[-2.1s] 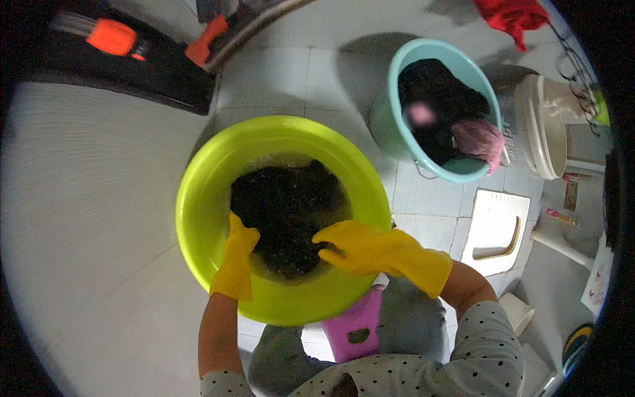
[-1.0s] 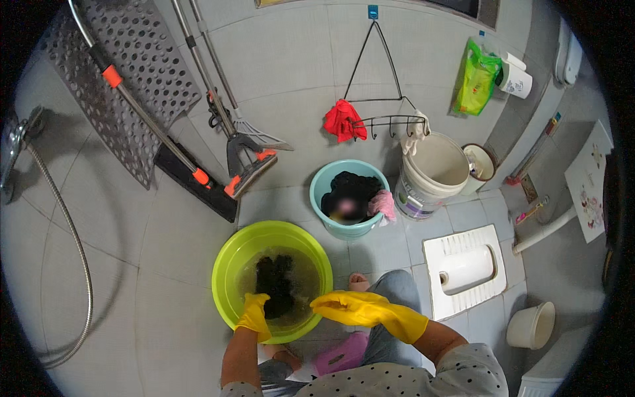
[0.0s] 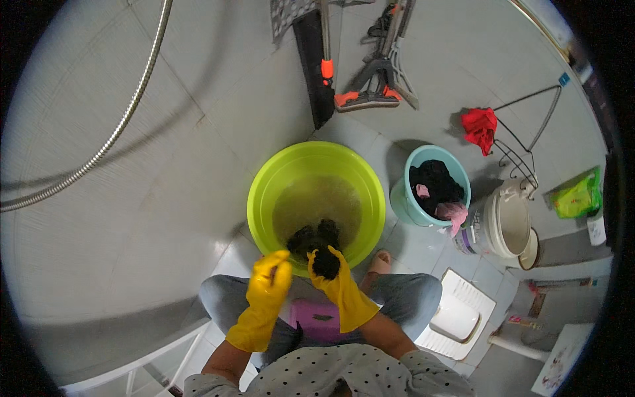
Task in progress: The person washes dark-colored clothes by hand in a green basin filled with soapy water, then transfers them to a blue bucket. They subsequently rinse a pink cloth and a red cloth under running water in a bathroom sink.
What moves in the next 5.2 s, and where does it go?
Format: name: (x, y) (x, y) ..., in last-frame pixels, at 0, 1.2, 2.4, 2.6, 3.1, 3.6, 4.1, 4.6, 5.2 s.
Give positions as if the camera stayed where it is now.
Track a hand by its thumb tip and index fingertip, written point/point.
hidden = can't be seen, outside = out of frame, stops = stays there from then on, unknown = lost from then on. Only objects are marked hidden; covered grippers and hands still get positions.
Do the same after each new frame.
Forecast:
black garment: (319, 248) (315, 223) (304, 214) (313, 236) (317, 236) (293, 236) (307, 225) (323, 232) (335, 239)
left hand: (291, 265)/(292, 254) (318, 222)/(320, 231) (316, 224)/(322, 222) (314, 235)/(314, 229) (293, 247)/(300, 230) (267, 239)/(276, 237) (312, 196)/(314, 190) (301, 188)/(315, 200) (334, 182)/(343, 176)
right hand: (332, 248)/(317, 249) (328, 226)/(315, 235) (301, 254)/(304, 249) (315, 232)/(309, 238) (322, 227)/(309, 235) (327, 227)/(307, 228) (297, 234)/(299, 228) (335, 236)/(327, 218) (348, 211)/(326, 207)

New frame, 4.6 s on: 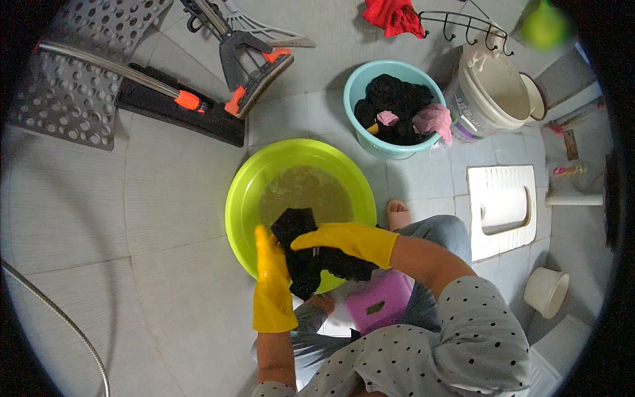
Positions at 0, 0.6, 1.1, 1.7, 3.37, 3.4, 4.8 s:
black garment: (310, 256) (309, 285) (327, 267) (384, 71) (398, 131) (400, 130) (410, 119)
left hand: (260, 228)/(285, 222) (260, 241)/(268, 218) (297, 229)/(293, 233) (281, 258)/(283, 259) (326, 266)/(319, 264) (324, 268)/(317, 265) (279, 267)/(275, 262)
right hand: (320, 259)/(300, 247) (308, 238)/(284, 249) (295, 274)/(303, 265) (389, 37)/(376, 43) (400, 105)/(408, 90) (401, 104)/(408, 90) (493, 241)/(495, 247)

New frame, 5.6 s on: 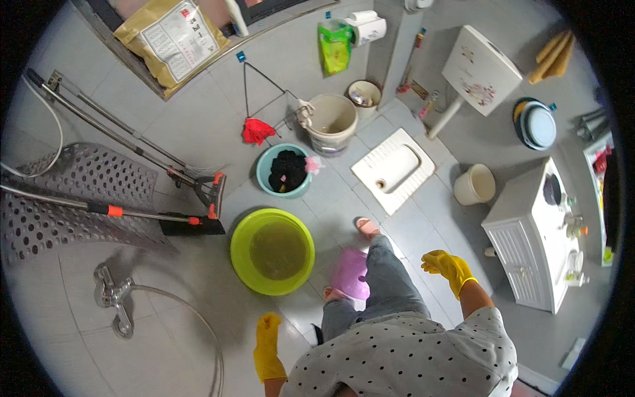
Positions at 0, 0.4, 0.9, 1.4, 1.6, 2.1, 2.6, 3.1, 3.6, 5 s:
left hand: (275, 319)/(272, 316) (292, 335)/(289, 331) (338, 344)/(337, 343) (349, 319)/(347, 320) (354, 298)/(352, 301) (361, 297)/(359, 299) (398, 265)/(394, 267) (393, 281)/(389, 282) (378, 294)/(377, 297) (290, 294)/(294, 292)
right hand: (425, 254)/(422, 258) (463, 286)/(456, 282) (491, 314)/(486, 316) (466, 335)/(460, 336) (456, 342)/(451, 342) (459, 334)/(454, 333) (444, 363)/(439, 363) (441, 374)/(437, 373) (457, 362)/(456, 359) (308, 239)/(312, 241)

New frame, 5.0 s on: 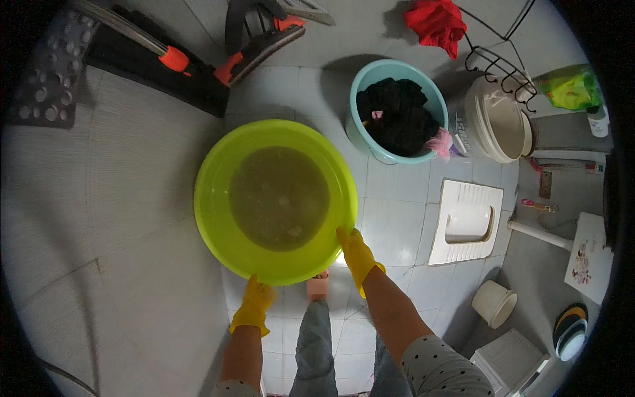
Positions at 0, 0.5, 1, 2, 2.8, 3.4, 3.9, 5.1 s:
green plastic basin: (276, 201) (317, 233) (394, 267) (473, 295) (494, 293) (493, 288) (492, 285) (482, 288)
left hand: (254, 274)/(261, 271) (272, 296)/(274, 296) (332, 323)/(329, 317) (417, 299)/(410, 291) (442, 288)/(436, 279) (458, 273)/(452, 267) (444, 265)/(439, 259) (450, 278)/(442, 271)
right hand: (340, 229)/(340, 230) (361, 266)/(363, 270) (394, 306)/(391, 306) (447, 330)/(438, 329) (467, 325)/(457, 332) (464, 316)/(457, 320) (476, 312)/(469, 315) (447, 322)/(439, 319)

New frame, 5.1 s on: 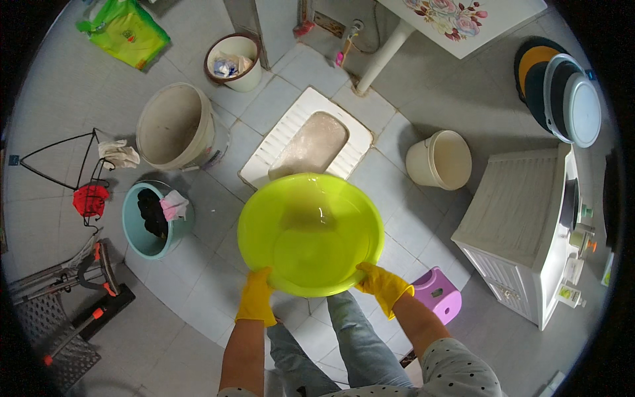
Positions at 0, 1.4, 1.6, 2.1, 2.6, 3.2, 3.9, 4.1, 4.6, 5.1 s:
green plastic basin: (311, 234) (360, 189) (358, 184) (359, 149) (351, 150) (287, 241) (168, 330) (171, 346) (165, 352) (156, 333)
red cloth: (90, 200) (90, 200) (90, 200) (90, 200) (90, 200) (90, 200) (90, 200) (90, 200) (85, 208) (84, 154)
left hand: (270, 261)/(267, 258) (326, 236)/(324, 235) (312, 232)/(318, 230) (326, 222)/(322, 229) (327, 231)/(330, 230) (239, 346)/(234, 338) (123, 386)/(127, 383) (126, 395)/(133, 389) outside (131, 389)/(140, 386)
right hand: (359, 263)/(355, 264) (393, 176)/(396, 177) (375, 160)/(381, 159) (323, 137)/(327, 129) (365, 138)/(381, 130) (387, 289)/(369, 277) (84, 251)/(96, 240) (81, 224)/(90, 212) (86, 207)/(90, 199) (81, 120)/(83, 109)

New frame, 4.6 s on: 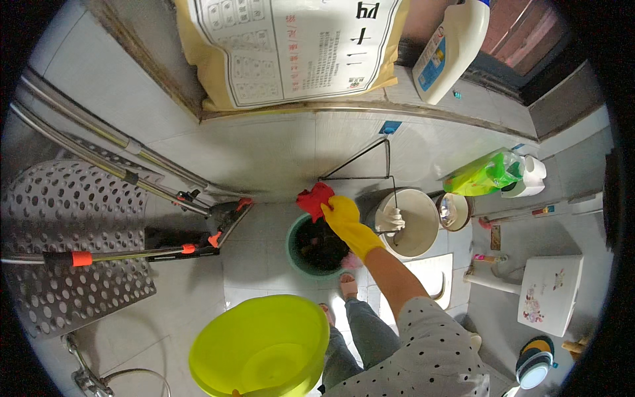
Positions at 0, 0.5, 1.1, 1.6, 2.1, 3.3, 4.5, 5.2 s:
green plastic basin: (260, 347) (264, 327) (267, 332) (280, 317) (323, 264) (353, 167) (342, 151) (342, 151)
red cloth: (315, 200) (421, 239) (394, 241) (419, 249) (436, 270) (449, 292) (385, 365) outside
white cloth: (391, 219) (391, 219) (388, 218) (411, 217) (451, 246) (462, 269) (399, 352) outside
light blue bucket: (319, 245) (319, 245) (319, 245) (319, 245) (319, 245) (319, 245) (319, 245) (343, 296)
left hand: (246, 395)/(238, 393) (238, 380)/(234, 374) outside/(201, 387) outside/(191, 382) (254, 306)/(268, 314) (450, 199)/(465, 164) (306, 263)/(312, 268) (335, 301)/(338, 299)
right hand: (322, 207)/(329, 204) (446, 229)/(443, 209) (395, 227)/(393, 214) (416, 223)/(417, 212) (454, 260)/(453, 249) (463, 280)/(463, 271) (399, 370)/(400, 365) outside

